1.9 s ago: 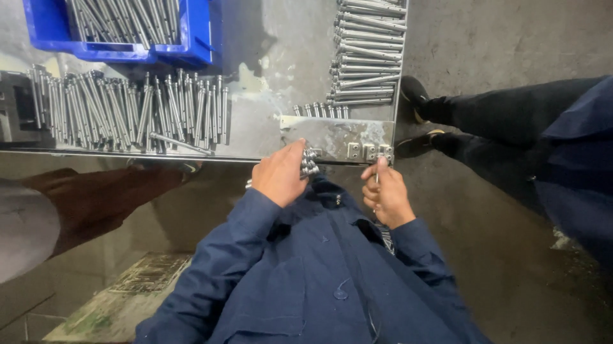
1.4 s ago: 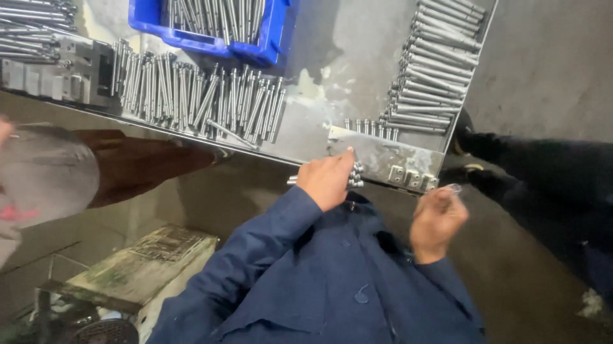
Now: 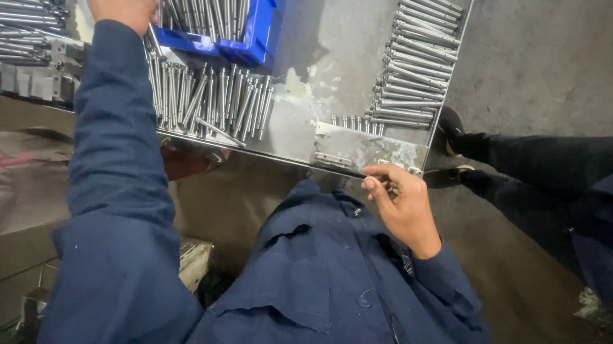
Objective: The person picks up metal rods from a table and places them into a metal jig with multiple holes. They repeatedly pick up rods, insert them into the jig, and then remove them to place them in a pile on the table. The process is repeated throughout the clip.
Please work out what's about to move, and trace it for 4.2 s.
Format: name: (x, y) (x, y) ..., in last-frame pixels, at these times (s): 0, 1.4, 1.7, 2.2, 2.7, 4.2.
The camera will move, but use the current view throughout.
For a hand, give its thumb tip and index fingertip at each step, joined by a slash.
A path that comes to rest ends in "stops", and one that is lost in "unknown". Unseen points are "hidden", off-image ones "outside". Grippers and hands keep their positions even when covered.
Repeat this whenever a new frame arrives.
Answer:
bundle of steel rods: hidden (326, 201) (331, 200) (333, 199) (347, 197) (351, 184)
steel rod: (385, 183) (412, 225) (417, 223) (480, 203) (400, 169) (416, 223)
left hand: outside (329, 213)/(340, 179) (336, 203)/(347, 186) (335, 199)/(344, 188) (351, 206)/(355, 190) (352, 192)/(356, 173)
right hand: (369, 177)/(364, 171) (421, 204)/(398, 213) (424, 201)/(404, 214) (460, 202)/(455, 195) (388, 167)/(394, 163) (423, 207)/(404, 205)

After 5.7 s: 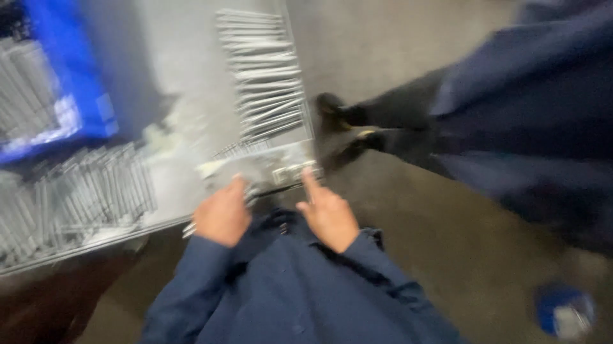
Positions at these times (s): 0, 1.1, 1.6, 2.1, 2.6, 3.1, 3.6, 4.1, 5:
bundle of steel rods: (228, 210) (223, 211) (223, 211) (229, 212) (228, 211) (234, 207) (235, 208) (237, 207) (231, 198)
steel rod: (314, 194) (314, 194) (306, 209) (306, 209) (306, 209) (315, 197) (316, 198) (316, 196) (266, 155)
left hand: (240, 206)/(239, 185) (239, 212)/(239, 185) (228, 209)/(231, 180) (235, 207)/(239, 181) (234, 206)/(238, 179) (242, 197)/(240, 180) (243, 197)/(240, 177) (246, 194)/(246, 185) (248, 205)/(237, 190)
right hand: (301, 207)/(307, 175) (295, 211)/(303, 170) (460, 281)/(464, 283) outside (515, 313)/(431, 280) (309, 183)/(299, 186) (313, 174)/(296, 185) (311, 170)/(299, 187) (260, 153)/(268, 147)

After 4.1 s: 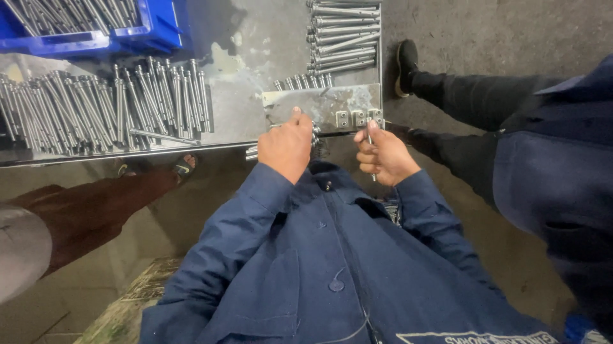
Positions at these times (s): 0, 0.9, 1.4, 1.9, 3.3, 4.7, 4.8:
bundle of steel rods: (287, 146) (285, 135) (254, 159) (270, 150) (284, 158) stops
steel rod: (372, 151) (345, 85) (379, 32) hidden hidden hidden hidden
left hand: (298, 134)/(300, 124) (300, 145)/(292, 127) (263, 134)/(260, 133) (275, 126)/(274, 114) (289, 157)/(295, 125) (294, 146)/(294, 118) (293, 148)/(295, 123)
right hand: (372, 121)/(355, 138) (341, 80)/(348, 77) (372, 31)/(364, 37) (355, 25)/(355, 31) (376, 133)/(360, 145) stops

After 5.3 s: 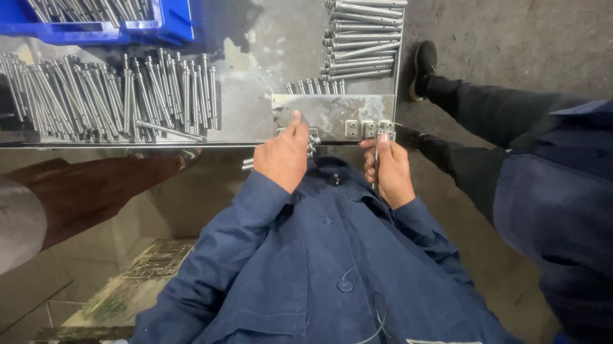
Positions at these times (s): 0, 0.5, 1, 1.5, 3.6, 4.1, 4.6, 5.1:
bundle of steel rods: (287, 153) (286, 155) (286, 153) (289, 147) (266, 132) (314, 167) (319, 163) (286, 150)
steel rod: hidden hidden hidden hidden hidden (345, 154) (383, 177) (374, 169)
left hand: (294, 147)/(298, 132) (295, 147)/(299, 131) (293, 148)/(298, 130) (299, 138)/(301, 128) (288, 135)/(284, 124) (337, 149)/(330, 140) (330, 147)/(319, 137) (294, 130)/(284, 127)
right hand: (383, 136)/(361, 145) (383, 134)/(361, 144) (383, 136)/(360, 143) (387, 139)/(367, 142) (99, 14)/(123, 12) (342, 151)/(350, 127) (392, 153)/(369, 152) (379, 152)/(361, 155)

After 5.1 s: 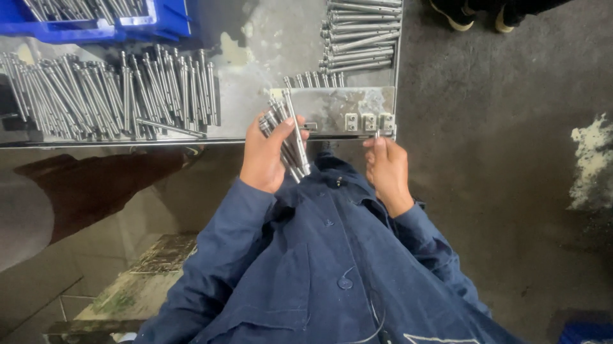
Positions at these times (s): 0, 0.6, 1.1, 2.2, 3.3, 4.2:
bundle of steel rods: (285, 140) (274, 142) (271, 144) (278, 140) (305, 150) (286, 157)
steel rod: (376, 159) (349, 101) (364, 115) (400, 79) hidden hidden
steel rod: hidden hidden hidden hidden (377, 160) (393, 155)
left hand: (294, 119)/(284, 116) (281, 124)/(271, 120) (277, 128)/(263, 120) (287, 125)/(272, 117) (316, 131)/(310, 117) (304, 151)/(307, 125)
right hand: (382, 140)/(364, 145) (349, 101)/(363, 94) (335, 102)/(349, 98) (401, 78)/(396, 66) (381, 150)/(364, 159) (392, 140)/(379, 165)

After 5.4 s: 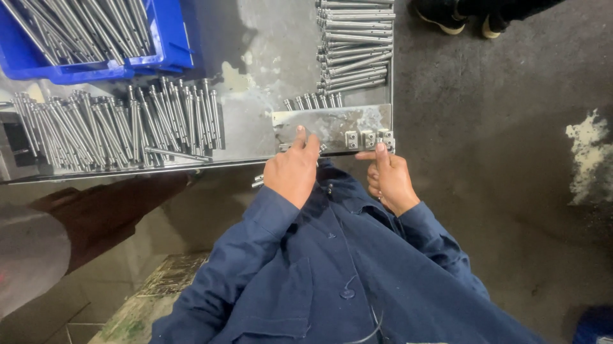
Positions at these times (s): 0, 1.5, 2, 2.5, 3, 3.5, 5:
bundle of steel rods: (289, 167) (293, 161) (292, 161) (293, 160) (294, 156) (295, 156) (255, 130)
left hand: (307, 162)/(309, 147) (305, 146)/(305, 148) (305, 148)/(306, 144) (306, 147)/(307, 145) (310, 141)/(309, 141) (308, 143)/(308, 141) (266, 118)/(263, 110)
right hand: (384, 145)/(357, 155) (383, 157)/(367, 166) (375, 148)/(356, 163) (373, 151)/(365, 168) (377, 150)/(361, 163) (377, 143)/(356, 163) unknown

